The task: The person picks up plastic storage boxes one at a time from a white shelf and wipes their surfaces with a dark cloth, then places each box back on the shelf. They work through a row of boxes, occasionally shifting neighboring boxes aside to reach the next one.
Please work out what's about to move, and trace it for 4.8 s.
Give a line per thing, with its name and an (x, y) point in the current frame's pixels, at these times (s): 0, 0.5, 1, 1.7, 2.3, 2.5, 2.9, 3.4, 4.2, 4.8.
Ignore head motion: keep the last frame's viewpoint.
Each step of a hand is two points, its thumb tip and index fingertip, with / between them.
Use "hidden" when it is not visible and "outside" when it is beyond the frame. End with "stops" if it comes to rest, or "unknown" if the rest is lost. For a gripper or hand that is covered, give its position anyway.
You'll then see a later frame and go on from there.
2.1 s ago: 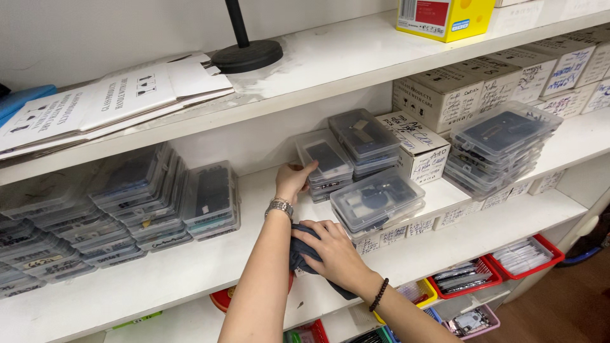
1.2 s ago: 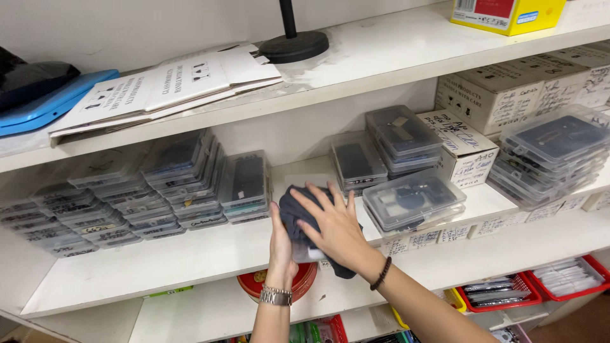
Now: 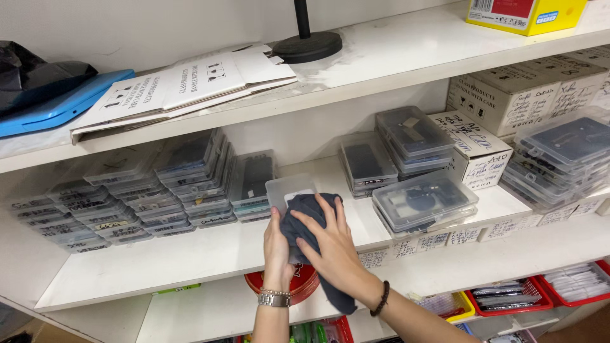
dark cloth: (313, 233) (338, 215) (329, 215) (331, 212) (331, 212) (331, 212) (364, 228) (363, 240) (324, 205) (354, 195)
clear box with white-framed phone screen: (294, 212) (304, 215) (295, 200) (280, 196) (253, 170) stops
clear box with black phone screen: (364, 160) (364, 160) (364, 160) (364, 160) (364, 160) (364, 160) (368, 160) (344, 176) (330, 236) (319, 232)
left hand: (274, 210)/(288, 207) (289, 211)/(297, 204) (286, 205)/(290, 197) (264, 195)/(258, 191) (261, 208)/(248, 188) (275, 204)/(261, 186) (354, 157)/(343, 160) (327, 179)/(333, 180) (310, 218)/(313, 212) (307, 230)/(308, 214)
right hand: (301, 236)/(296, 208) (317, 195)/(328, 169) (319, 223)/(323, 200) (307, 200)/(311, 178) (273, 169)/(276, 162) (299, 184)/(301, 166) (328, 248)/(333, 217) (356, 246)/(353, 212) (312, 207)/(317, 173) (329, 173)/(333, 170)

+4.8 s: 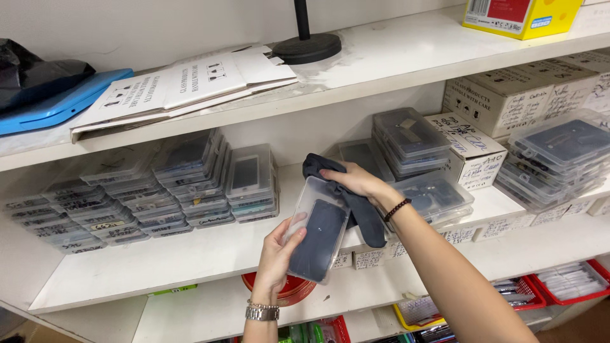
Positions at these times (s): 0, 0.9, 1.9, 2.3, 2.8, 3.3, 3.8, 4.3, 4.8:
dark cloth: (351, 195) (310, 194) (341, 213) (329, 192) (338, 227) (339, 205) (335, 227) (343, 241) (327, 250)
clear box with black phone screen: (316, 232) (310, 222) (313, 203) (323, 216) (287, 197) (254, 166) (248, 164) stops
clear box with dark phone screen: (362, 157) (362, 157) (362, 157) (362, 157) (362, 157) (362, 157) (362, 157) (366, 167) (351, 174)
left hand: (304, 230)/(305, 214) (285, 203)/(291, 201) (293, 200)/(296, 196) (292, 203)/(300, 203) (270, 199)/(260, 193) (262, 202)/(247, 180) (282, 198)/(266, 176) (362, 173)/(349, 175) (331, 179)/(330, 176)
right hand: (326, 174)/(330, 171) (303, 199)/(312, 166) (331, 225)/(351, 194) (321, 184)/(330, 155) (317, 192)/(322, 178) (270, 168)/(286, 161) (313, 207)/(320, 175) (327, 262)/(329, 226) (341, 268)/(318, 235)

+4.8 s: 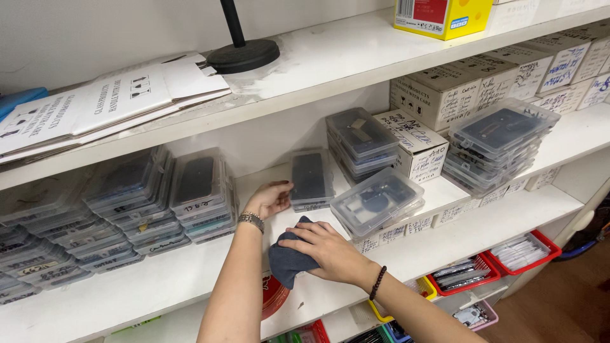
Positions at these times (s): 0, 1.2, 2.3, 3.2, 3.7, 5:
dark cloth: (291, 255) (276, 244) (287, 203) (280, 244) (280, 244) (441, 228)
clear box with dark phone screen: (310, 176) (269, 213) (269, 239) (224, 211) (202, 173) (190, 168)
clear box with phone parts: (376, 200) (376, 200) (376, 200) (376, 200) (376, 200) (389, 192)
left hand: (292, 182)/(291, 180) (241, 218)/(262, 215) (268, 234)/(263, 226) (203, 216)/(200, 208) (213, 210)/(195, 185) (385, 228)/(362, 176)
right hand: (307, 271)/(280, 241) (274, 243)/(270, 202) (283, 174)/(290, 163) (258, 197)/(261, 180) (221, 167)/(232, 159) (464, 223)/(466, 213)

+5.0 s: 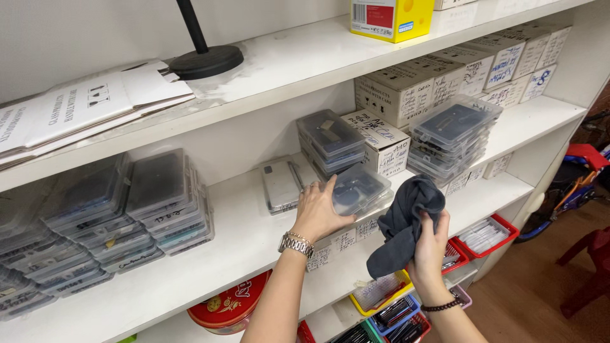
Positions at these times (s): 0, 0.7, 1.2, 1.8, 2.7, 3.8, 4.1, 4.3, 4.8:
dark cloth: (408, 219) (309, 201) (268, 210) (270, 183) (277, 218) (251, 246) (251, 246) (251, 246) (287, 217)
clear box with phone parts: (356, 189) (292, 227) (276, 247) (256, 231) (254, 208) (192, 181) (155, 177) (148, 176) (147, 176)
left hand: (356, 224)/(332, 176) (281, 221)/(270, 211) (247, 223)/(260, 222) (251, 228)/(256, 229) (233, 216)/(251, 207) (160, 180)/(162, 175) (173, 202)/(160, 184) (178, 202)/(154, 180) (234, 205)/(225, 190)
right hand: (427, 212)/(428, 203) (306, 205)/(329, 155) (257, 213)/(261, 173) (269, 166)/(285, 155) (272, 221)/(283, 194) (224, 185)/(230, 165) (182, 166)/(191, 160) (186, 167)/(190, 157) (292, 215)/(293, 185)

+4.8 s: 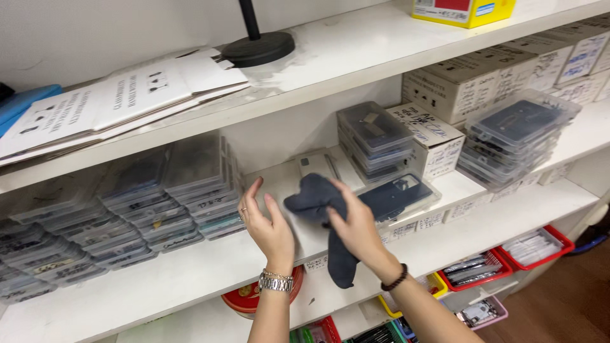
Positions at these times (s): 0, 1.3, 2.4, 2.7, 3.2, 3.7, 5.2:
dark cloth: (324, 212) (369, 220) (405, 189) (409, 197) (409, 195) (420, 182) (374, 203)
clear box with dark blue phone back cover: (396, 196) (361, 199) (390, 228) (388, 226) (391, 233) (388, 230) (291, 207)
left hand: (271, 195)/(263, 179) (334, 189)/(355, 187) (395, 219)/(390, 203) (394, 224)/(389, 207) (399, 233)/(392, 213) (380, 217)/(378, 207) (274, 198)/(263, 193)
right hand: (328, 209)/(331, 179) (357, 226)/(373, 187) (406, 163)/(407, 158) (394, 179)/(395, 167) (404, 176)/(402, 169) (416, 161)/(423, 154) (322, 206)/(320, 177)

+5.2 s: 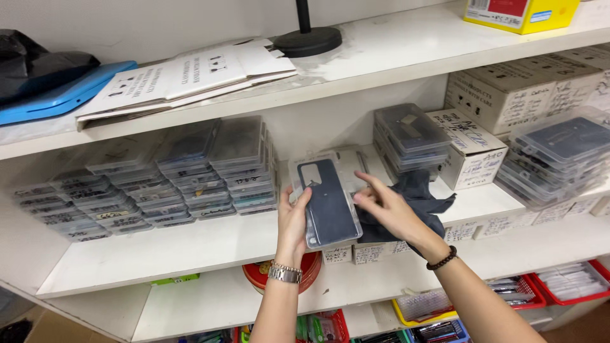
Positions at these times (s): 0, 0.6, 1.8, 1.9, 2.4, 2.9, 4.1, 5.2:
dark cloth: (412, 205) (412, 205) (412, 205) (412, 205) (412, 205) (414, 217) (371, 190) (357, 200)
clear box with dark blue phone back cover: (324, 200) (239, 137) stops
clear box with white phone back cover: (351, 168) (351, 168) (351, 168) (351, 168) (351, 168) (356, 174) (352, 217) (298, 241)
left hand: (309, 189)/(298, 183) (220, 186)/(208, 170) (251, 181)/(220, 156) (256, 176)/(227, 148) (285, 186)/(265, 159) (374, 190)/(334, 166) (336, 213)/(338, 201) (276, 230)/(288, 229)
right hand: (356, 204)/(357, 175) (258, 126)/(264, 127) (264, 136)/(277, 129) (262, 133)/(274, 126) (308, 162)/(317, 141) (392, 227)/(400, 205) (359, 165)/(377, 158) (330, 231)/(328, 197)

